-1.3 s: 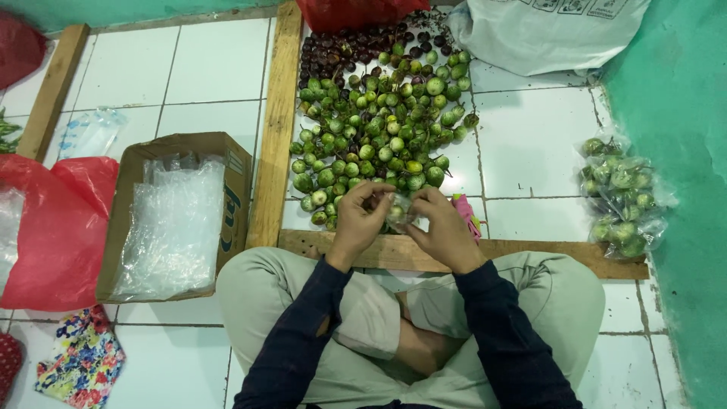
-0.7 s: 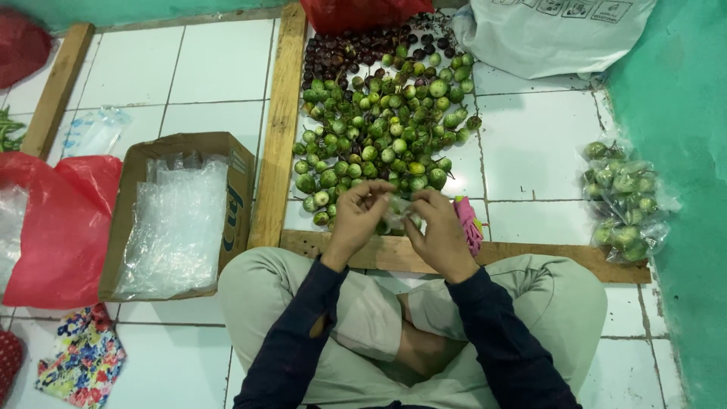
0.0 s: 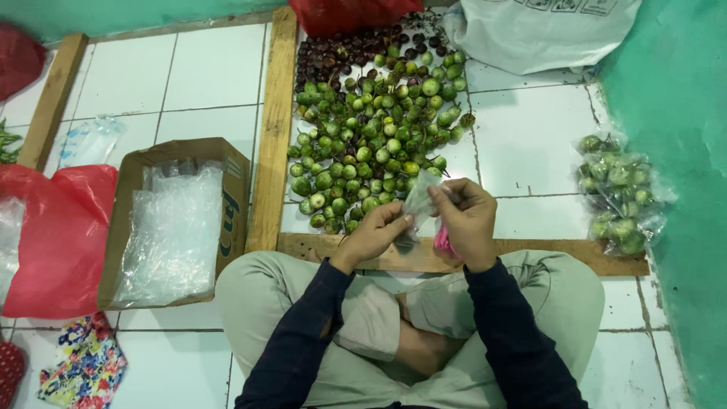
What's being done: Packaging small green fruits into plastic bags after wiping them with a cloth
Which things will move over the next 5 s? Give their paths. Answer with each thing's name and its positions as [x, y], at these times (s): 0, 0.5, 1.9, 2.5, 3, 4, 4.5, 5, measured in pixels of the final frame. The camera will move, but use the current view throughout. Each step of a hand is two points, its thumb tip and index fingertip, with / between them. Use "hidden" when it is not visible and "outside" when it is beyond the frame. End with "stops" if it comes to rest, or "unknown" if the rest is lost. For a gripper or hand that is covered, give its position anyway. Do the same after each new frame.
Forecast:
small clear plastic bag of green fruits: [413, 214] [399, 228] [383, 232] [384, 248] [486, 196] [600, 143] [605, 150] [605, 150]
left hand: [410, 220]/[421, 220] [406, 225]/[407, 230] [391, 201]/[391, 204] [384, 219]/[378, 206] [489, 208]/[486, 187] [606, 151]/[612, 131] [598, 147]/[593, 126] [412, 192]/[404, 180]
right hand: [430, 188]/[441, 196] [413, 222]/[401, 209] [394, 220]/[396, 229] [393, 234]/[392, 226] [529, 186]/[523, 180] [638, 149]/[624, 156] [622, 150]/[607, 146] [545, 152]/[539, 153]

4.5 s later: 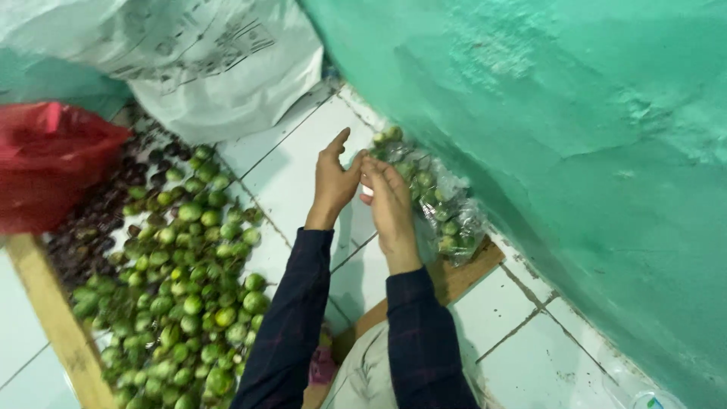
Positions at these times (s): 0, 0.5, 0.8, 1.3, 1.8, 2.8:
pink cloth: [321, 365] [321, 365] [288, 367] [242, 389] outside outside
left hand: [366, 152]/[350, 129] [206, 359]/[201, 340] outside/[201, 406] outside/[217, 386] [225, 377]/[230, 369] [199, 390]/[205, 383]
right hand: [368, 163]/[362, 157] [306, 213]/[309, 210] [271, 340]/[298, 297] [253, 365]/[263, 320] outside/[222, 378] [217, 376]/[223, 351]

